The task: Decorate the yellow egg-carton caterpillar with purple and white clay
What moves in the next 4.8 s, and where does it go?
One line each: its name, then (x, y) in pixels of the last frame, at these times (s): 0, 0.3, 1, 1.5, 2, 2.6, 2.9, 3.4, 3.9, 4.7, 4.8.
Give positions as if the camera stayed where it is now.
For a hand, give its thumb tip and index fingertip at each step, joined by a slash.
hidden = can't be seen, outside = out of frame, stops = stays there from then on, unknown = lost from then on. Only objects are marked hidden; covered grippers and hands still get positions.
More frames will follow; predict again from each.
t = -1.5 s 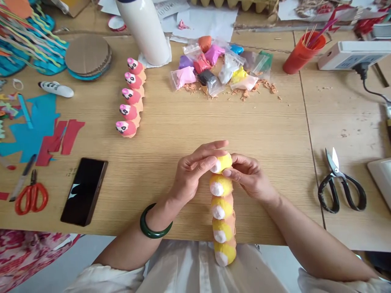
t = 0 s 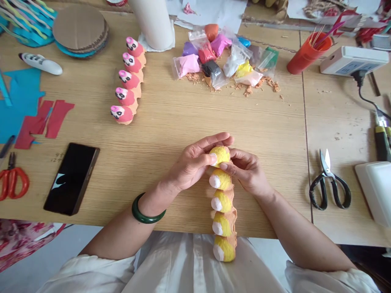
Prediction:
left hand: (220, 158)/(228, 135) (223, 161)/(231, 136) (227, 162)/(236, 134) (217, 154)/(233, 135) (213, 149)/(229, 131) (214, 151)/(229, 132) (215, 153)/(224, 128) (219, 160)/(232, 128) (217, 153)/(223, 126) (223, 157)/(232, 137) (222, 157)/(232, 137)
right hand: (219, 164)/(220, 164) (221, 163)/(220, 162) (223, 163)/(222, 162) (220, 167)/(220, 166) (223, 167)/(223, 162) (225, 165)/(224, 160) (227, 164)/(225, 160) (228, 163)/(227, 159) (225, 165)/(224, 161) (230, 160)/(226, 156) (229, 160)/(225, 156)

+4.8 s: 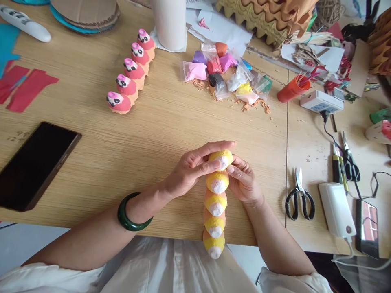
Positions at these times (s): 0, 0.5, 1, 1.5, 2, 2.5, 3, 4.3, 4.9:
yellow egg-carton caterpillar with white clay tips: (216, 204) (216, 204) (215, 204) (215, 206) (215, 206) (215, 207) (217, 201) (223, 202) (212, 172)
left hand: (223, 162)/(234, 145) (218, 159)/(231, 143) (219, 160)/(232, 145) (218, 160)/(230, 139) (216, 155)/(227, 138) (214, 152)/(230, 140) (225, 172)/(231, 139) (220, 152)/(226, 144) (213, 140)/(221, 132)
right hand: (227, 166)/(221, 162) (223, 166)/(220, 163) (221, 166)/(222, 164) (221, 167)/(219, 165) (220, 168)/(219, 167) (223, 165)/(220, 163) (227, 160)/(222, 157) (224, 159)/(220, 156) (228, 133)/(229, 140)

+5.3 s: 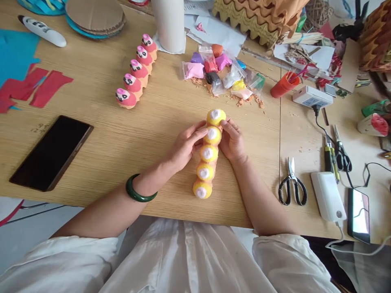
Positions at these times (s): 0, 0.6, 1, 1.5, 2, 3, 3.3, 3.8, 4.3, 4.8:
yellow egg-carton caterpillar with white clay tips: (209, 153) (205, 155) (207, 152) (204, 152) (201, 156) (213, 146) (206, 131) (206, 132) (204, 133) (203, 135)
left hand: (209, 127)/(211, 122) (212, 130)/(211, 122) (214, 130)/(210, 115) (213, 133)/(207, 115) (211, 130)/(214, 122) (217, 143)/(214, 126) (211, 126)/(206, 109) (209, 127)/(210, 116) (207, 128)/(206, 118) (204, 127)/(206, 121)
right hand: (223, 119)/(221, 123) (213, 123)/(213, 124) (216, 120)/(216, 123) (216, 120)/(216, 123) (212, 125)/(214, 129) (228, 114)/(226, 117) (223, 118)/(215, 123) (210, 129)/(211, 115) (207, 132)/(207, 117) (208, 132)/(207, 118)

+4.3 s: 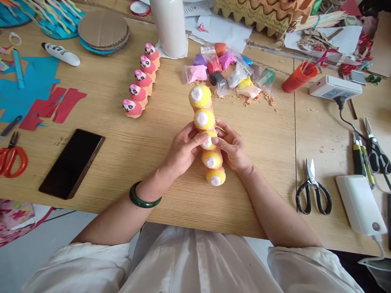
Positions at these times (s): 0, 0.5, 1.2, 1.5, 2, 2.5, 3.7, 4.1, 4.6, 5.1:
yellow egg-carton caterpillar with white clay tips: (208, 139) (207, 141) (210, 137) (212, 138) (211, 140) (207, 143) (217, 129) (205, 114) (204, 116) (202, 120)
left hand: (211, 134)/(210, 124) (207, 134)/(209, 126) (217, 140)/(210, 120) (216, 138)/(212, 123) (211, 135)/(210, 124) (208, 137)/(207, 127) (223, 148)/(215, 129) (212, 137)/(197, 110) (214, 138)/(207, 119) (209, 135)/(210, 126)
right hand: (211, 138)/(211, 121) (212, 138)/(211, 123) (217, 130)/(215, 120) (217, 129)/(213, 120) (218, 134)/(214, 121) (212, 141)/(209, 123) (225, 125)/(224, 111) (215, 131)/(211, 132) (217, 132)/(214, 131) (213, 137)/(212, 130)

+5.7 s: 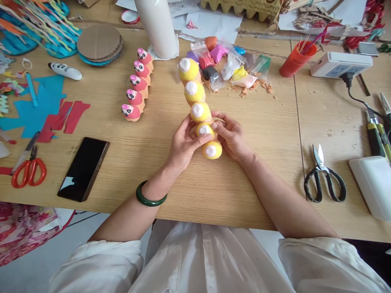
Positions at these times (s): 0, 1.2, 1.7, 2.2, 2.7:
yellow egg-carton caterpillar with white clay tips: (200, 112) hidden (206, 135) stops
right hand: (211, 121)/(211, 115) (238, 103)/(223, 120) (238, 97)/(222, 112) (246, 94)/(225, 112) (244, 96)/(226, 116)

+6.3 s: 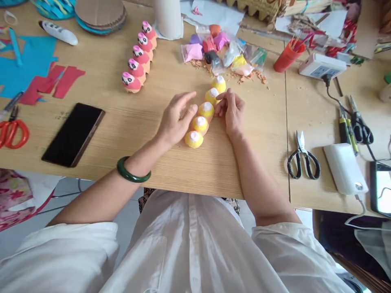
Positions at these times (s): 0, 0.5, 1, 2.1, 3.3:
yellow egg-carton caterpillar with white clay tips: (206, 111) (207, 118) stops
left hand: (196, 106)/(196, 95) (200, 113)/(200, 103) (198, 115)/(199, 105) (201, 115)/(203, 108) (201, 116)/(205, 111)

